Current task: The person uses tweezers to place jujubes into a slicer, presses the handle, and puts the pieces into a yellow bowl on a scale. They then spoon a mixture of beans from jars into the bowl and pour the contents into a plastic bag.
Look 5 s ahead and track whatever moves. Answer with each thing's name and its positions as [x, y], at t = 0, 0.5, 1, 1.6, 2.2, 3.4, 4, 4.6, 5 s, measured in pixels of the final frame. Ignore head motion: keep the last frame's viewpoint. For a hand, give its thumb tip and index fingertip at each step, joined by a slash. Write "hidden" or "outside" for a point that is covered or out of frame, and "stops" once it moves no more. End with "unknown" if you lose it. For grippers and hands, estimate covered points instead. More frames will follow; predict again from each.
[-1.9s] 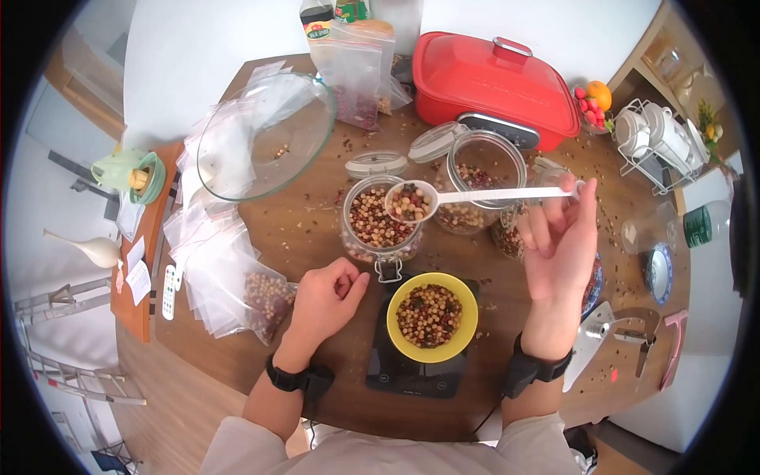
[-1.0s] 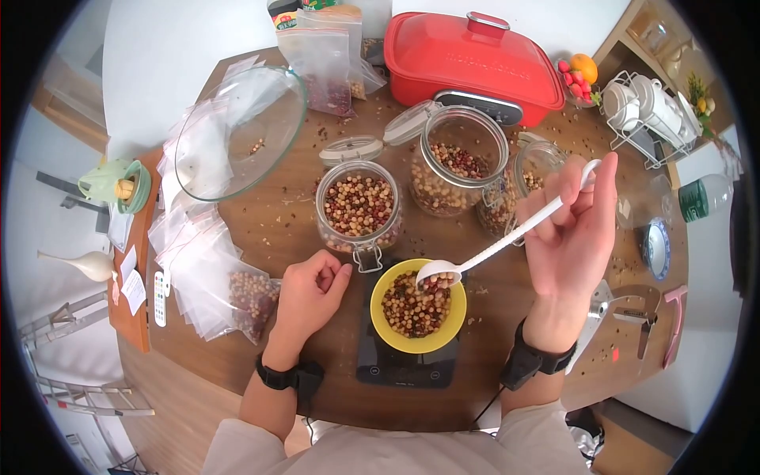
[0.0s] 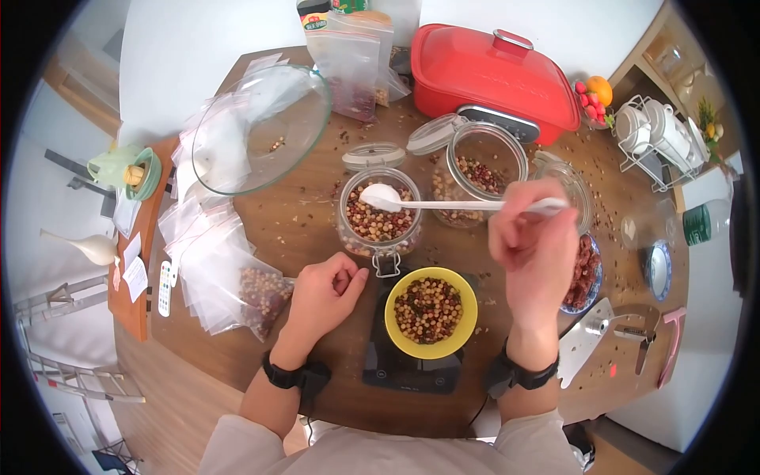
white long-handled spoon: [457, 205] [415, 211] [424, 209] [453, 192] [500, 236] [503, 266] [431, 212] [442, 204] [453, 192]
right hand: [572, 201]/[504, 207] [478, 192]/[448, 212] [511, 174]/[479, 194] [565, 174]/[530, 184] [602, 172]/[571, 194] [605, 197]/[559, 251] [454, 228]/[442, 223] [506, 175]/[475, 193] [554, 174]/[517, 180]

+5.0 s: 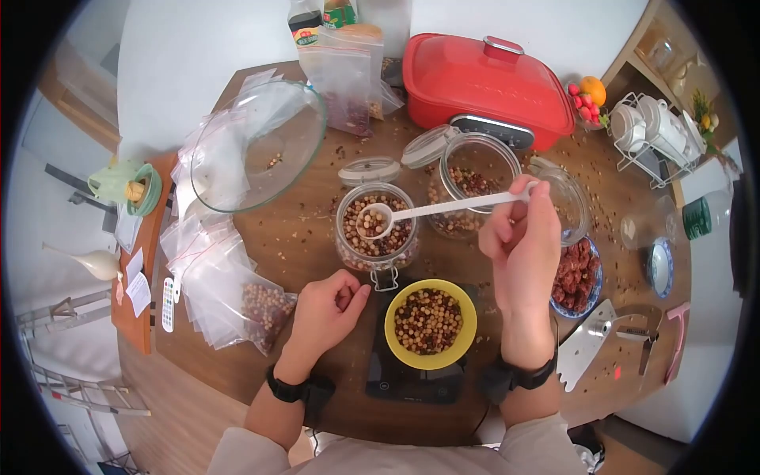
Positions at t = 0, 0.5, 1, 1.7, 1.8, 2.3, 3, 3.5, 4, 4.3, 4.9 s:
white long-handled spoon: [445, 207] [505, 249] [505, 281] [472, 230] [456, 227] [404, 219] [415, 276] stops
clear zip bag of mixed beans: [246, 296] [246, 296] [246, 296] [246, 296] [246, 296] [246, 296] [243, 284] [249, 263] [273, 219] stops
clear zip bag: hidden hidden hidden hidden hidden hidden hidden [208, 343] [222, 294] [241, 335] [297, 418]
right hand: [547, 182]/[510, 190] [609, 186]/[573, 202] [607, 197]/[564, 257] [590, 203]/[533, 236] [559, 201]/[503, 234] [472, 212]/[478, 207] [580, 275]/[588, 283] [571, 286]/[578, 297] [542, 303]/[556, 310] [465, 365]/[481, 349] [339, 442]/[290, 418]

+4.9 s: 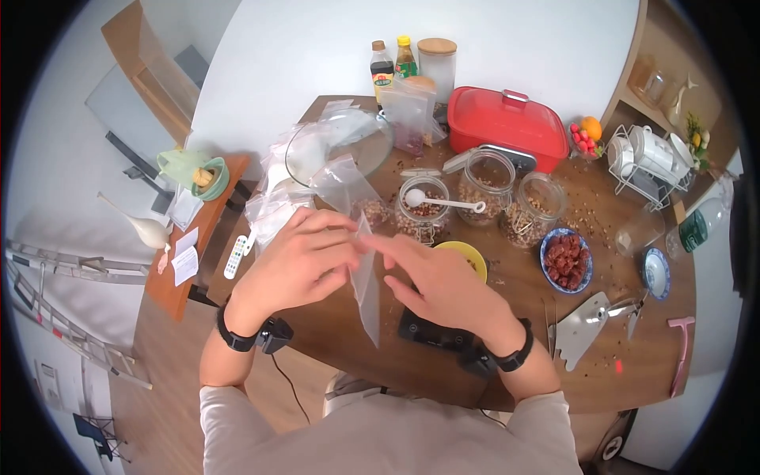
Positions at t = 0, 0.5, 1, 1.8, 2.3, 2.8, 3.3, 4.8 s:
yellow bowl: [465, 260] [450, 273] [455, 282] [461, 238] [453, 233] stops
clear zip bag: [365, 279] [372, 280] [369, 296] [412, 259] [409, 250] [416, 262] stops
left hand: [334, 267]/[340, 267] [343, 279]/[347, 276] [371, 277]/[374, 275] [400, 252]/[406, 245] [400, 247]/[409, 239] [408, 253]/[418, 245] stops
right hand: [393, 284]/[376, 243] [458, 262]/[469, 255] [486, 274]/[492, 288] [494, 214]/[506, 235] [476, 206]/[498, 228] [472, 208]/[501, 227] [469, 210]/[501, 225] [462, 216]/[499, 226]

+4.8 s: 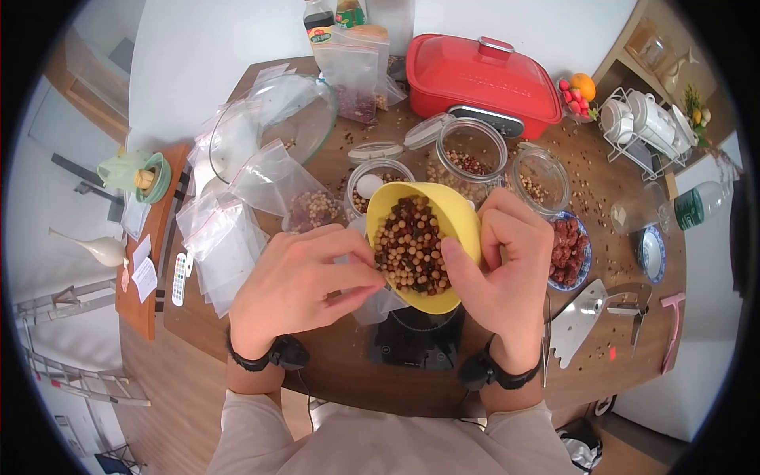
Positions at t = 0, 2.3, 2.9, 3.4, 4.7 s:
yellow bowl: [424, 247] [427, 244] [425, 239] hidden [428, 227]

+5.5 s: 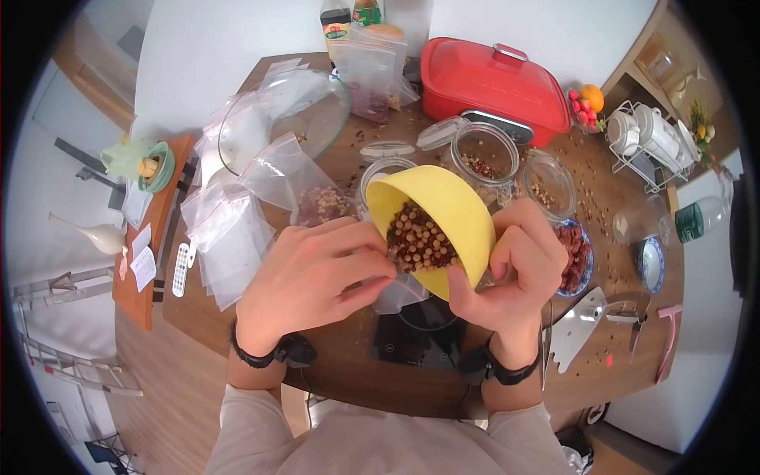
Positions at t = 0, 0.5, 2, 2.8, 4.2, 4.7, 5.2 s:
yellow bowl: [431, 229] [423, 233] [401, 242] [428, 224] [420, 313] [425, 312] [429, 307]
clear zip bag of mixed beans: [299, 186] [299, 186] [299, 186] [299, 186] [310, 183] [284, 159] [284, 159]
clear zip bag: [400, 289] [401, 288] [406, 272] [403, 262] [367, 264] stops
left hand: [375, 283]/[383, 273] [374, 282]/[381, 272] [366, 271]/[361, 264] [356, 266]/[352, 261] [255, 168]/[254, 176] [233, 158]/[226, 141] [345, 270]/[339, 261]
right hand: [444, 263]/[505, 271] [432, 273]/[498, 277] [433, 272]/[471, 286] [482, 245]/[516, 261] [456, 300]/[472, 303] [474, 318]/[488, 318] [466, 329]/[478, 314]

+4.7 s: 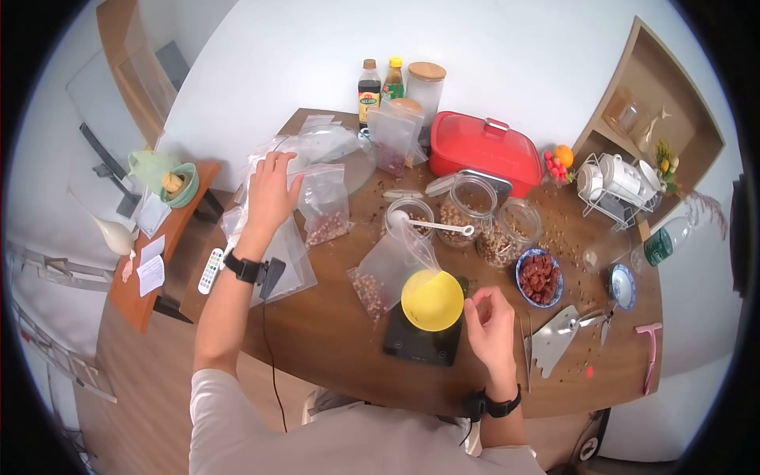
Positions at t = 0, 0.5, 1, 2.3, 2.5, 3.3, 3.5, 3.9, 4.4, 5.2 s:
white long-handled spoon: [433, 226] [433, 226] [433, 226] [439, 216] [438, 219] [451, 215] [451, 214] [451, 216] [446, 218] [439, 216]
clear zip bag: [388, 271] [385, 270] [295, 218] stops
left hand: [299, 179]/[297, 165] [382, 258]/[380, 250] [310, 200]/[307, 192] [384, 217]/[368, 217] [396, 219]/[379, 220] [407, 247]/[398, 241] [409, 243]/[404, 232] [402, 222]/[393, 222] [386, 209]/[376, 211] [386, 209]/[376, 212]
right hand: [467, 302]/[477, 302] [462, 313]/[470, 301] [457, 328]/[459, 312] [457, 205]/[451, 207] [458, 204]/[450, 207] [474, 199]/[463, 203] [474, 199]/[464, 203] [476, 200]/[467, 201] [477, 204]/[470, 207] [459, 208]/[453, 206]

